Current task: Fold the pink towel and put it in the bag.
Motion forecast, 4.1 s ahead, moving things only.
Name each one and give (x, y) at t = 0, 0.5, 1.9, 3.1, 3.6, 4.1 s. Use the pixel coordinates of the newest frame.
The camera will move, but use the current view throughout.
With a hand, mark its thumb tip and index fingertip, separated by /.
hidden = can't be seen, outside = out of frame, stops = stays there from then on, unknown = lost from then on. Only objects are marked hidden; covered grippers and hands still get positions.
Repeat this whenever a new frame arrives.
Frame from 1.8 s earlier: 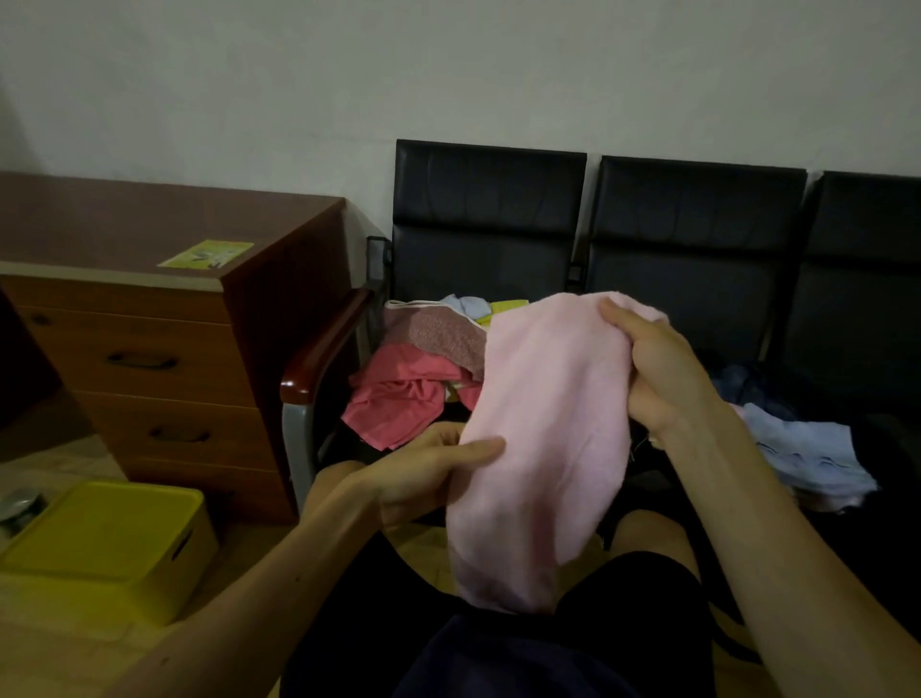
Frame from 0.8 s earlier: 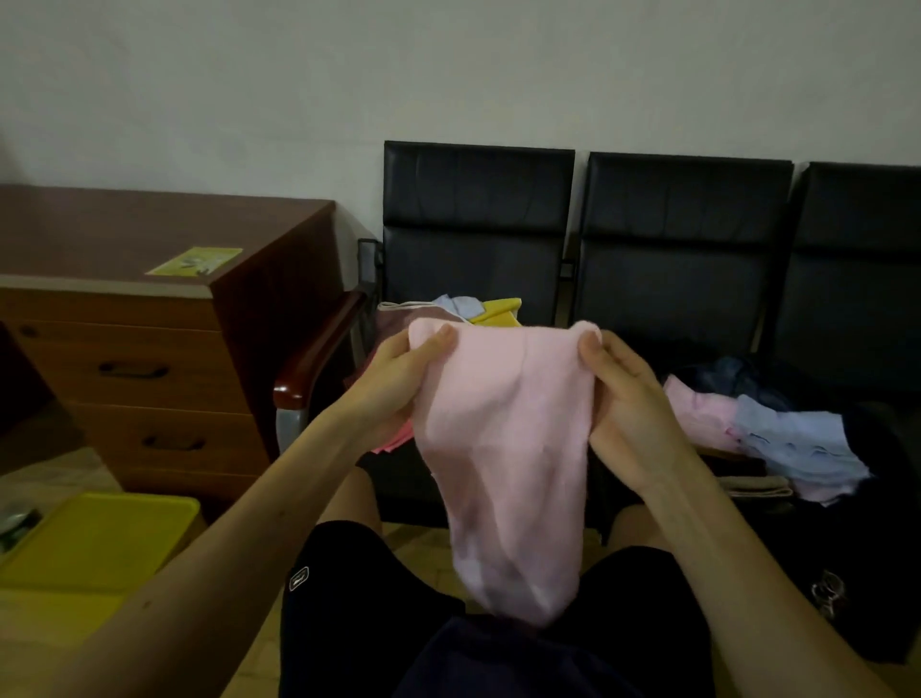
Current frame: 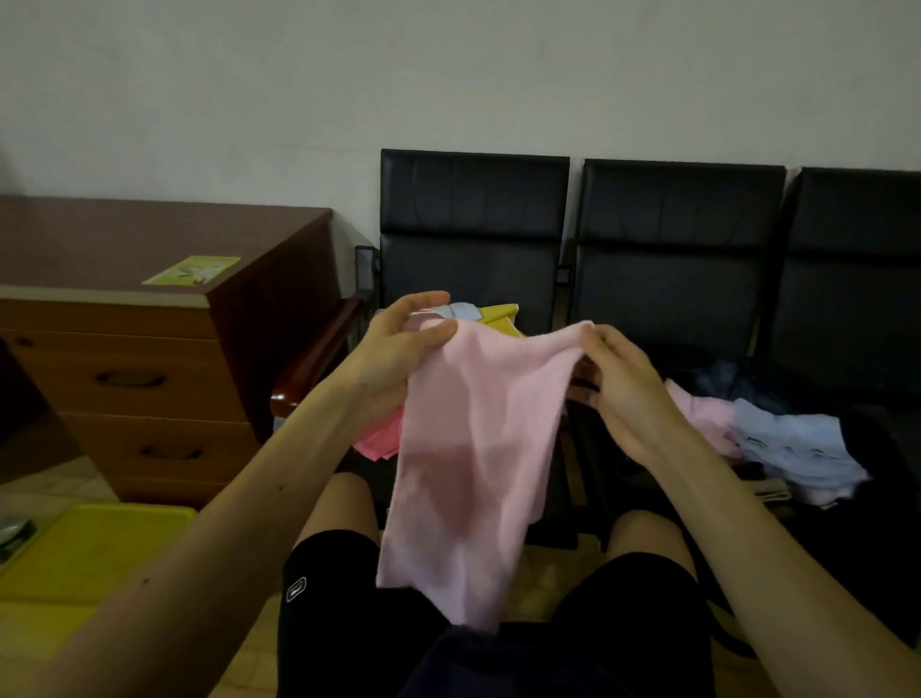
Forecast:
light pink towel: (475, 461) (484, 402) (501, 418) (510, 447) (523, 470) (513, 469)
left hand: (457, 323)/(452, 295) (430, 308)/(437, 294) (444, 302)/(448, 317) (402, 273)/(414, 289) (402, 344)/(459, 364) (465, 392)/(523, 420)
right hand: (576, 330)/(560, 340) (532, 314)/(562, 279) (582, 311)/(569, 314) (556, 407)/(535, 392) (568, 355)/(540, 343) (565, 356)/(538, 343)

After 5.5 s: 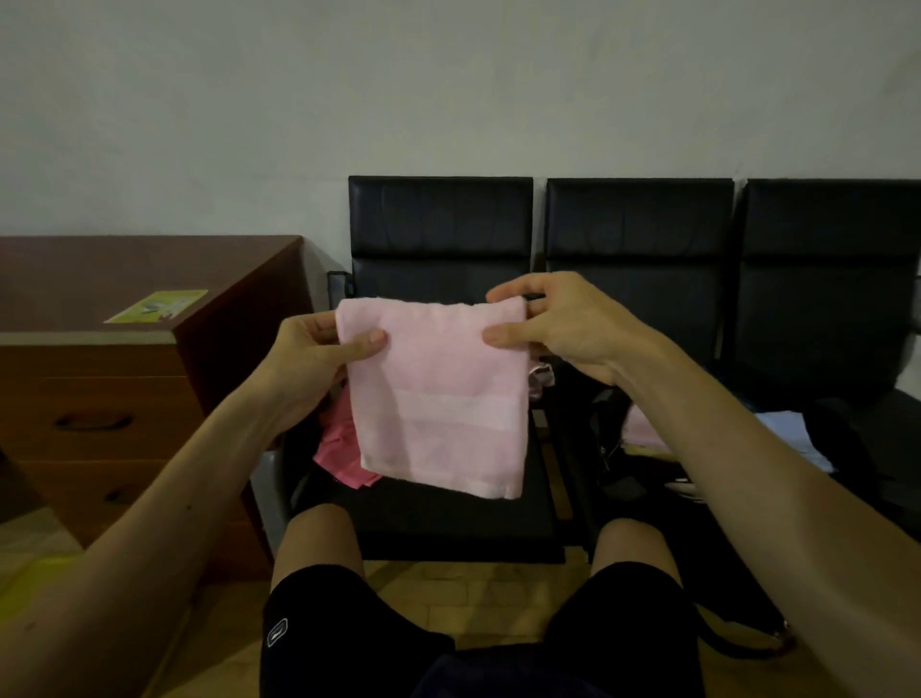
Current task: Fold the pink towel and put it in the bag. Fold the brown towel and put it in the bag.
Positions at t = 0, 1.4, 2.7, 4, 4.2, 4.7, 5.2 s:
light pink towel: (439, 394) (496, 434) (679, 410) (677, 424) stops
brown leaf-patterned towel: (403, 363) (403, 363) (403, 363) (403, 363) (406, 367) (405, 365) (423, 242)
left hand: (380, 337)/(385, 321) (483, 390)/(466, 338) (658, 411)/(656, 381) (461, 371)/(458, 377) (470, 360)/(470, 364) (469, 361)/(468, 356) (436, 123)/(427, 138)
right hand: (484, 341)/(486, 299) (550, 405)/(529, 409) (710, 399)/(718, 401) (488, 379)/(485, 378) (482, 371)/(484, 368) (474, 352)/(480, 355) (447, 223)/(475, 187)

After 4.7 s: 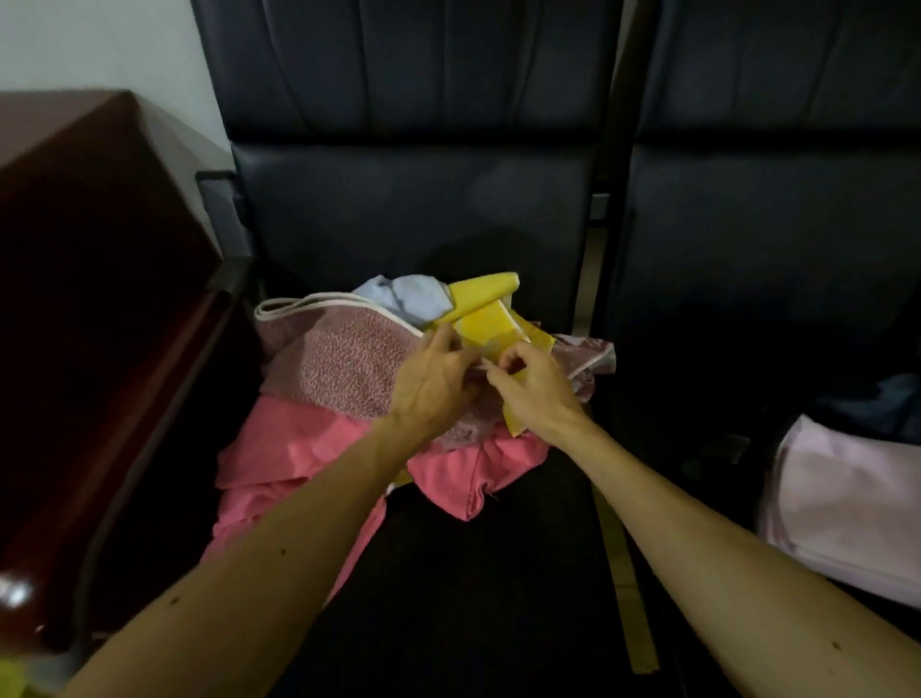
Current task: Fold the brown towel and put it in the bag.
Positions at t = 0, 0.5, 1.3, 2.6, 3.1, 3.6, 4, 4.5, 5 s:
brown leaf-patterned towel: (360, 360) (321, 142) hidden outside outside outside outside outside outside
right hand: (487, 368)/(500, 377) (349, 60)/outside unknown

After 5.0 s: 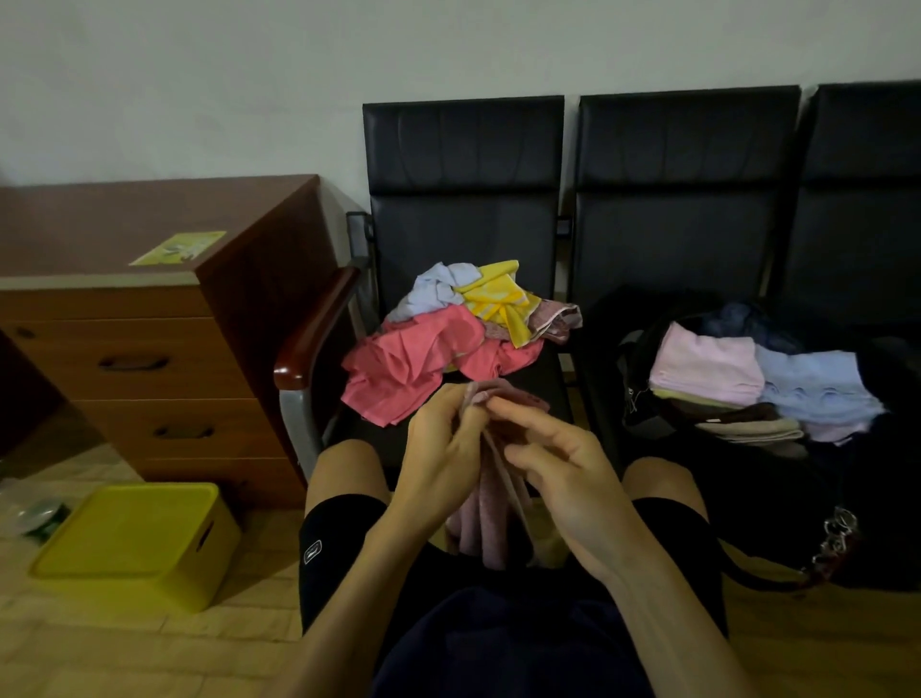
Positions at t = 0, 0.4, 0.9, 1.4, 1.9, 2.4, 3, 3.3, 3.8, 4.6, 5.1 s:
brown leaf-patterned towel: (492, 482) (487, 420) (502, 373) (512, 365) (493, 375) (471, 395) (502, 412) (501, 425) (522, 423) (488, 411) (487, 410)
left hand: (478, 396)/(505, 395) (450, 303)/(482, 330) (408, 248)/(437, 271) (418, 224)/(447, 256) (430, 223)/(452, 241) (427, 211)/(457, 237) (394, 265)/(414, 283) (421, 325)/(453, 331) (424, 360)/(507, 401) (424, 276)/(435, 268) (452, 284)/(421, 258)
right hand: (507, 449)/(478, 406) (518, 367)/(523, 336) (515, 210)/(524, 218) (504, 246)/(520, 233) (538, 245)/(536, 231) (496, 419)/(482, 417) (544, 335)/(518, 342) (531, 302)/(503, 308) (561, 304)/(542, 310) (536, 302)/(520, 300) (539, 297)/(546, 293)

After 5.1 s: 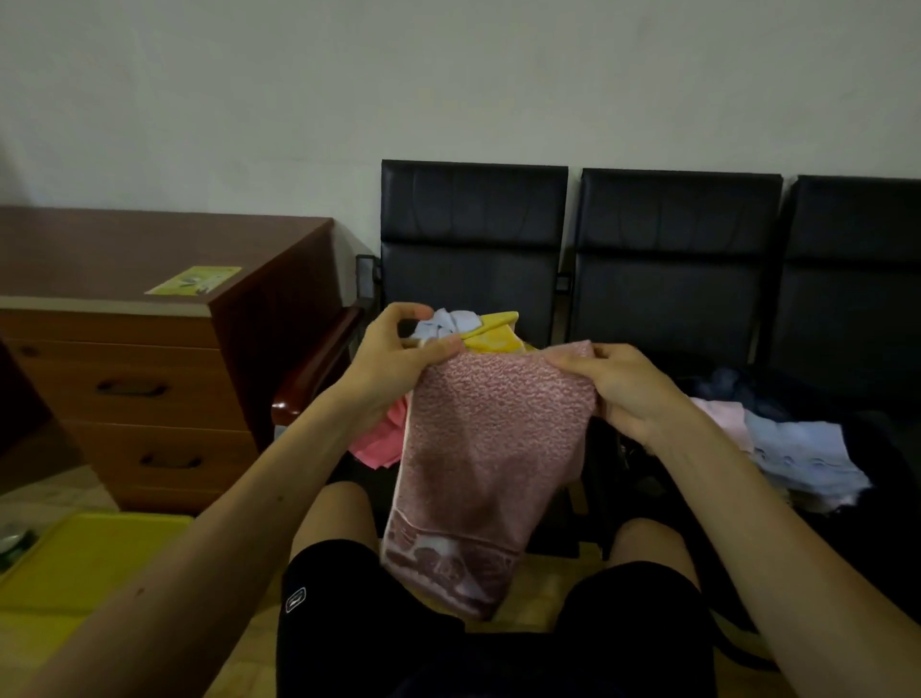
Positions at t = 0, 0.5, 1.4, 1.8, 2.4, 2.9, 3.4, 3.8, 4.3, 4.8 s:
brown leaf-patterned towel: (486, 463) (481, 450) (497, 458) (495, 454) (493, 457) (494, 446) (487, 487) (502, 485) (500, 430) (496, 450)
left hand: (460, 340)/(432, 312) (445, 362)/(443, 316) (445, 362)/(439, 365) (440, 356)/(437, 363) (441, 314)/(462, 331) (407, 298)/(430, 318) (360, 368)/(446, 386) (412, 388)/(433, 378) (445, 378)/(427, 335) (446, 369)/(435, 325)
right hand: (542, 358)/(548, 353) (533, 376)/(533, 356) (542, 372)/(547, 358) (542, 364)/(547, 363) (542, 374)/(541, 356) (526, 411)/(519, 383) (526, 374)/(520, 351) (529, 409)/(523, 384) (541, 375)/(568, 332) (535, 383)/(544, 331)

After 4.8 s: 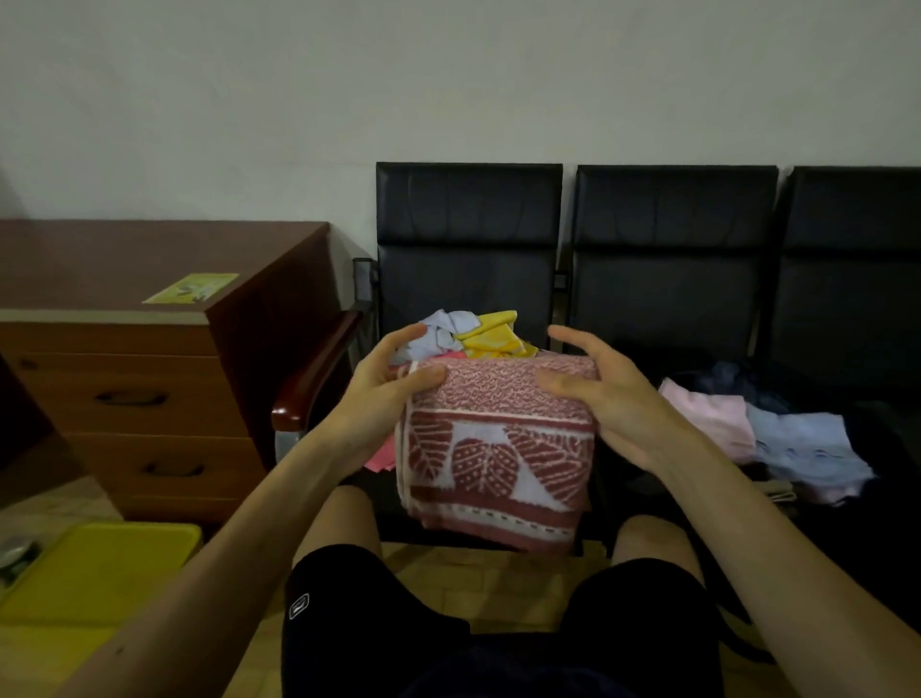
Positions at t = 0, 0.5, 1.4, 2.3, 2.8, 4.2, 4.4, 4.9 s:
brown leaf-patterned towel: (495, 450) (471, 408) (475, 411) (500, 433) (611, 503) (796, 479) (799, 463) (799, 463)
left hand: (443, 371)/(431, 327) (426, 374)/(435, 323) (431, 375)/(423, 338) (476, 357)/(469, 350) (613, 453)/(617, 445) (766, 415)/(770, 414) (709, 360)/(709, 359) (433, 455)/(432, 456)
right hand: (532, 382)/(541, 330) (487, 337)/(516, 284) (520, 375)/(521, 356) (542, 430)/(539, 407) (693, 451)/(675, 460) (838, 427)/(874, 424) (751, 392)/(753, 392) (474, 454)/(476, 450)

